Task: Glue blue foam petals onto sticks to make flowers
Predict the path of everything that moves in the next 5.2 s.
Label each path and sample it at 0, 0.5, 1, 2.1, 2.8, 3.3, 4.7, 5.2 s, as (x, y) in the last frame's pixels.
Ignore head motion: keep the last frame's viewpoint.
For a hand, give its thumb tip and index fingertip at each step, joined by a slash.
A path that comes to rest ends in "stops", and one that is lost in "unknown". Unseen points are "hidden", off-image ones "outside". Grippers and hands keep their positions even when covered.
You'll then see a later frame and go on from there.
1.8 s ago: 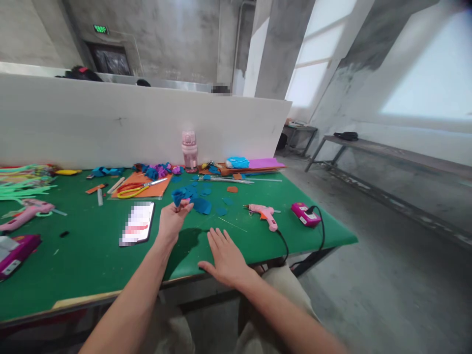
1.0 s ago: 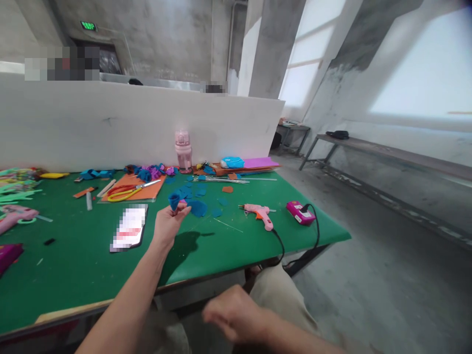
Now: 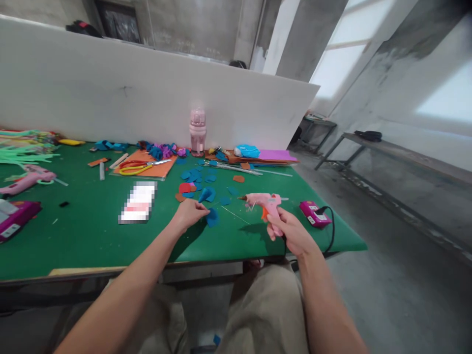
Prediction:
pink hot glue gun: (267, 205) (246, 213) (237, 216) (234, 218) (234, 219) (235, 218) (239, 217) (236, 218)
right hand: (267, 215)/(265, 216) (250, 218)/(242, 219) (241, 225)/(236, 224) (239, 226)/(234, 225) (238, 226)/(235, 226) (238, 226)/(235, 226) (242, 225)/(240, 223) (240, 226)/(236, 226)

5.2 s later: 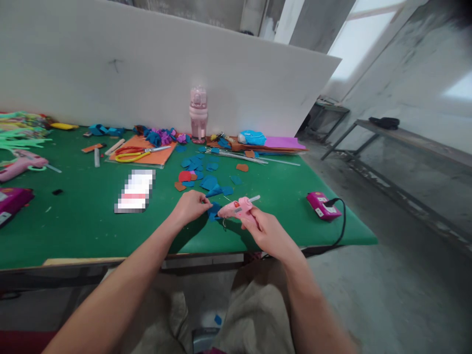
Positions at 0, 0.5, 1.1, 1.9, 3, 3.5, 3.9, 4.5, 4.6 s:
pink hot glue gun: (239, 209) (239, 210) (247, 207) (244, 208) (251, 205) (271, 196) (276, 190) (278, 199) (278, 199)
blue foam flower on stick: (210, 184) (210, 184) (210, 184) (210, 185) (203, 181) (179, 166) (177, 169) (185, 173) (190, 176)
blue foam petal: (214, 210) (214, 211) (216, 211) (215, 211) (215, 207) (208, 194) (210, 194) (212, 207) (215, 211)
left hand: (211, 205)/(208, 210) (212, 205)/(208, 210) (211, 205)/(208, 210) (212, 205)/(208, 210) (215, 198)/(209, 203) (199, 187)/(184, 193) (201, 189)/(186, 195) (205, 199)/(196, 203) (207, 201)/(200, 203)
right hand: (243, 218)/(239, 217) (243, 218)/(240, 216) (249, 216)/(247, 218) (248, 217)/(246, 218) (254, 209)/(248, 213) (278, 205)/(268, 205) (273, 200)/(272, 202) (232, 191)/(222, 197) (222, 193)/(214, 203)

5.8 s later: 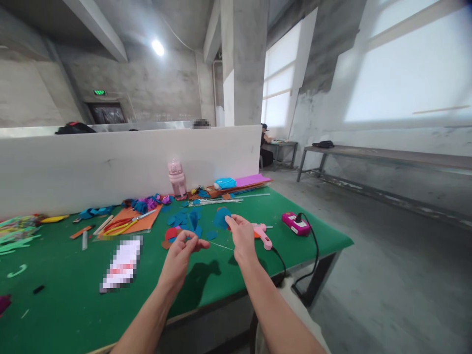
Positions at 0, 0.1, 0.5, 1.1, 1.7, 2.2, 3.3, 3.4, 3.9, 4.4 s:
blue foam flower on stick: (194, 219) (192, 220) (191, 224) (201, 225) (202, 224) (204, 224) (196, 225) stops
blue foam petal: (222, 218) (220, 217) (213, 224) (210, 222) (209, 223) (209, 223) hidden hidden hidden hidden
left hand: (199, 237)/(198, 240) (199, 238)/(197, 243) (201, 241)/(198, 243) (207, 244)/(203, 244) (207, 244)/(204, 245) (208, 244)/(204, 245) (202, 244)/(200, 246) stops
right hand: (226, 216)/(225, 220) (224, 215)/(224, 220) (218, 219)/(216, 224) (214, 220)/(211, 227) (213, 221)/(211, 229) (213, 221)/(211, 229) (206, 234)/(202, 229) (205, 234)/(202, 229) (204, 233)/(204, 232) (197, 239)/(199, 232)

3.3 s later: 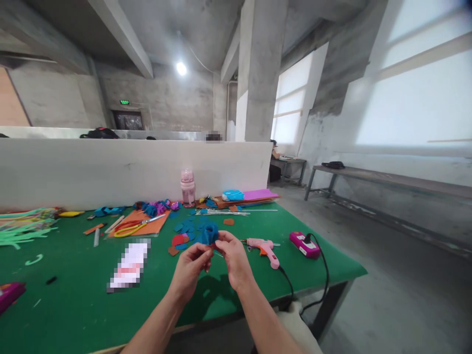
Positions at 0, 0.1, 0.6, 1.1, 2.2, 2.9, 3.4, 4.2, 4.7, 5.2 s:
blue foam flower on stick: (207, 233) (208, 234) (208, 233) (209, 233) (205, 236) (202, 238) stops
left hand: (212, 252)/(209, 255) (211, 253)/(209, 255) (212, 252)/(210, 256) (212, 251)/(210, 254) (202, 246)/(205, 242) (203, 250)/(206, 245) (203, 250)/(205, 243) (200, 251)/(202, 240) (203, 250)/(205, 238) (207, 251)/(206, 241)
right hand: (216, 243)/(213, 237) (216, 243)/(213, 238) (215, 242)/(215, 240) (208, 247)/(210, 240) (208, 249)/(206, 246) (207, 251)/(207, 253) (208, 249)/(210, 246) (207, 251)/(209, 245) (208, 251)/(209, 245) (208, 250)/(212, 246)

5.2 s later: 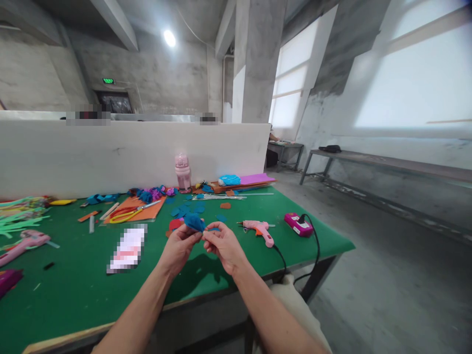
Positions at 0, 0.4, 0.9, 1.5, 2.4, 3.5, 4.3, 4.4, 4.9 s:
pink hot glue gun: (260, 228) (260, 228) (260, 228) (257, 223) (220, 224) (217, 225) (218, 225) (218, 225) (223, 222)
right hand: (203, 233)/(208, 229) (203, 236)/(208, 229) (261, 216)/(261, 217) (260, 227)/(263, 232) (228, 235)/(225, 216) (225, 236)/(220, 216) (226, 237)/(221, 218) (226, 237)/(221, 218) (230, 232)/(225, 220)

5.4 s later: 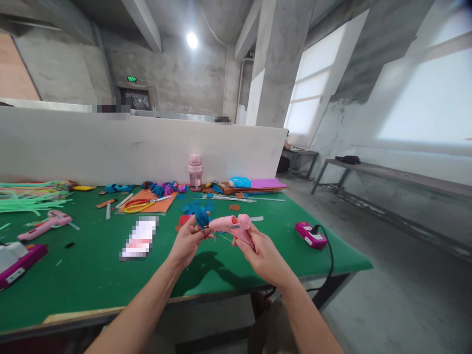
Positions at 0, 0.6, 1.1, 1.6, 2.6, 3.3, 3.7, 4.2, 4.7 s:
pink hot glue gun: (239, 224) (235, 226) (234, 226) (234, 225) (234, 226) (234, 225) (243, 221) (247, 220) (258, 216)

